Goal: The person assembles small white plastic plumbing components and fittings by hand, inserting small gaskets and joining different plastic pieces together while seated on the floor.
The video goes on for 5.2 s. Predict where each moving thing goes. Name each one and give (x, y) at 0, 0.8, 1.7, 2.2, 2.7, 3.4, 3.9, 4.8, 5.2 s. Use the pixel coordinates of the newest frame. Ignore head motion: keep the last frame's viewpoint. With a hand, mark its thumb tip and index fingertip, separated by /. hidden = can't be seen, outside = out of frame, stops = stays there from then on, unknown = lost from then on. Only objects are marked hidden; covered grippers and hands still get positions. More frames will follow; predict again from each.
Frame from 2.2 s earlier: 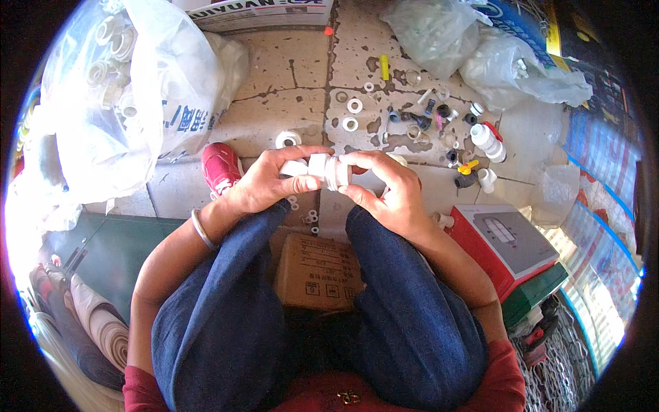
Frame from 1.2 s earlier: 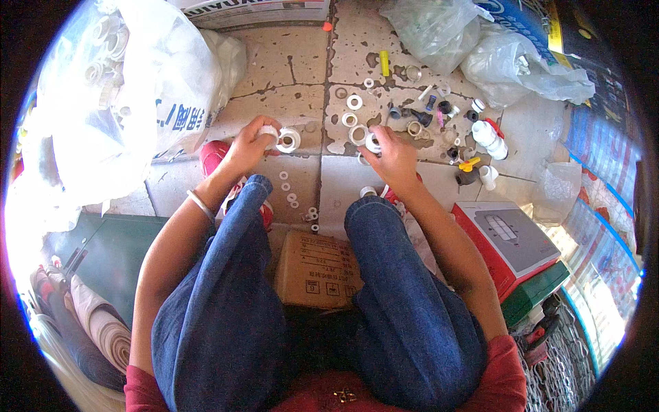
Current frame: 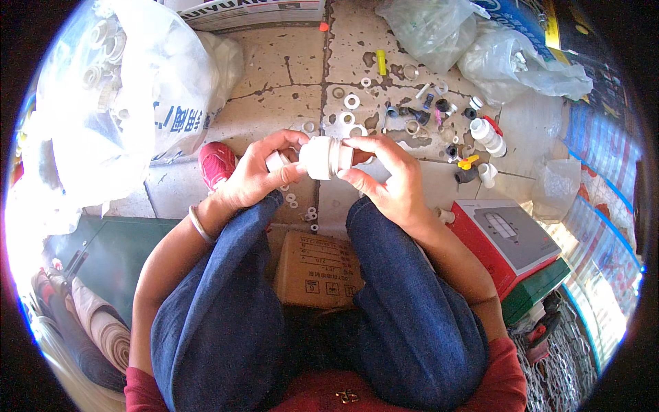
white threaded pipe adapter: (276, 162) (277, 165) (280, 185) (288, 191) (273, 156) (262, 155) (252, 164) (278, 168) (278, 163)
white threaded pipe connector: (341, 158) (345, 168) (376, 168) (367, 180) (441, 203) (405, 218) hidden hidden hidden
large white union nut: (316, 158) (321, 164) (319, 170) (326, 171) (435, 185) (434, 204) stops
left hand: (306, 168)/(309, 144) (307, 179)/(308, 146) (286, 167)/(321, 154) (294, 166)/(324, 169) (277, 150)/(286, 145) (265, 154)/(272, 143) (256, 162)/(261, 153) (283, 168)/(289, 158) (283, 164)/(289, 155)
right hand: (344, 173)/(355, 142) (346, 173)/(351, 158) (379, 178)/(359, 147) (333, 201)/(337, 148) (428, 192)/(438, 188) (393, 207)/(397, 204) (398, 253)/(413, 237) (479, 152)/(501, 144) (481, 155)/(496, 143)

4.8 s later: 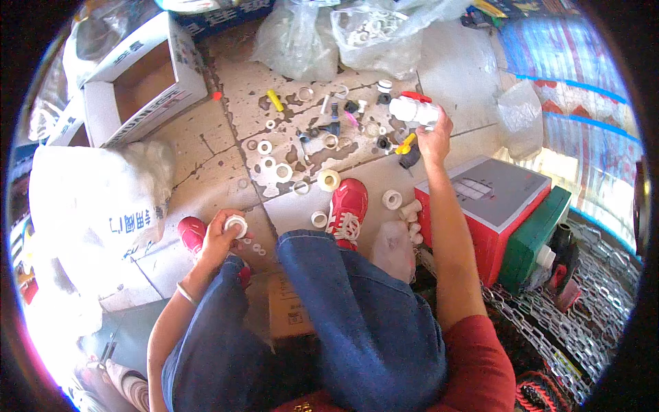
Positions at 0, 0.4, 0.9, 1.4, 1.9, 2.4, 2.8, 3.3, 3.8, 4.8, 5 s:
white threaded pipe adapter: (235, 227) (233, 223) (230, 222) (238, 216) (242, 213) (248, 200) (256, 206) (249, 209) (253, 220) (246, 217) (242, 219)
white threaded pipe connector: hidden hidden hidden (328, 107) (319, 133) (270, 195) (273, 204) (264, 204) (268, 217) (258, 225) (254, 226)
white ball valve with red handle: (414, 110) (417, 115) (439, 120) (436, 131) stops
small white bushing: (268, 163) (268, 163) (268, 163) (268, 163) (268, 163) (268, 163) (268, 163) (268, 163) (268, 163) (280, 152) (283, 151)
left hand: (238, 225)/(241, 215) (236, 222)/(239, 213) (233, 221)/(236, 212) (237, 216)/(241, 204) (241, 210)/(247, 201) (248, 214)/(249, 186) (252, 214)/(251, 195) (250, 219)/(249, 193) (253, 226)/(253, 206) (244, 217)/(256, 207) (242, 218)/(254, 208)
right hand: (420, 128)/(437, 110) (424, 130)/(434, 110) (441, 138)/(453, 122) (321, 112)/(320, 92) (307, 138)/(311, 122) (276, 211)/(268, 183) (272, 221)/(271, 189) (277, 215)/(262, 190) (273, 227)/(270, 206) (279, 152)/(279, 135) (277, 148)/(276, 131)

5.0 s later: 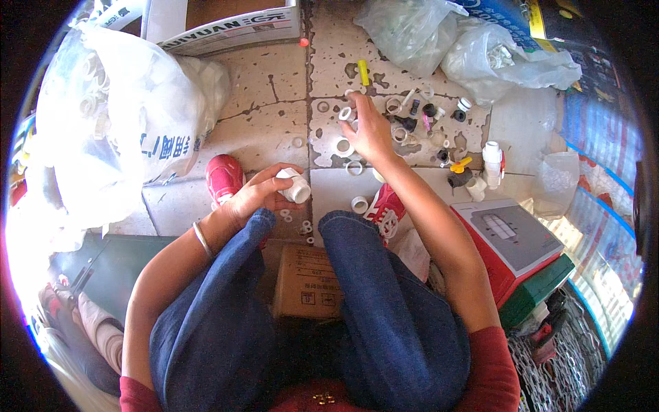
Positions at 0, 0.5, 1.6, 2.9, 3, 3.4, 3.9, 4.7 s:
white threaded pipe connector: (299, 192) (281, 195) (283, 193) (293, 193) (289, 191) (286, 195) (278, 210) (287, 215)
small white bushing: (346, 112) (320, 133) (301, 160) (292, 171) (290, 169) (291, 176) hidden hidden
small white bushing: (353, 126) (351, 145) (352, 155) (352, 191) (353, 177) (353, 165) (349, 171) (349, 183)
medium white union nut: (343, 146) (343, 146) (343, 146) (343, 146) (343, 146) (329, 156) (305, 181) (313, 184)
left hand: (291, 179)/(304, 172) (292, 161)/(302, 166) (290, 158)/(300, 162) (288, 166)/(304, 161) (288, 165)/(303, 160) (290, 164)/(304, 164) (287, 180)/(318, 175) (297, 184)/(324, 182)
right hand: (344, 119)/(351, 102) (326, 145)/(334, 118) (381, 132)/(342, 134) (330, 196)/(338, 183) (336, 178)/(346, 156) (332, 173)/(325, 143) (355, 175)/(335, 150) (333, 192)/(332, 165)

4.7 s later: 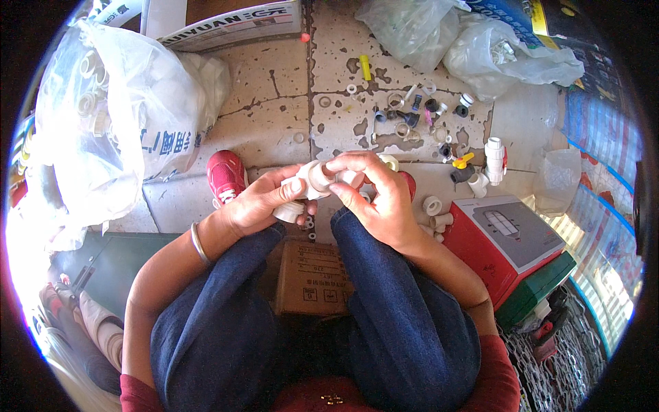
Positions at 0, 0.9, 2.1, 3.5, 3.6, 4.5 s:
white threaded pipe connector: (288, 211) (285, 214) (284, 176) (289, 191) (288, 185) (299, 190)
small white bushing: (350, 178) (357, 189) (355, 180) hidden hidden (360, 153)
medium white union nut: (314, 179) (317, 188) (320, 169) (317, 159) (332, 149) (318, 153)
left hand: (298, 179)/(326, 178) (311, 199)/(324, 167) (313, 180)/(309, 162) (300, 150)/(309, 153) (291, 143)/(307, 144) (297, 151)/(324, 153)
right hand: (334, 188)/(333, 160) (335, 194)/(335, 178) (326, 179)/(327, 161) (323, 160)/(321, 144) (332, 146)/(328, 134) (323, 149)/(334, 139)

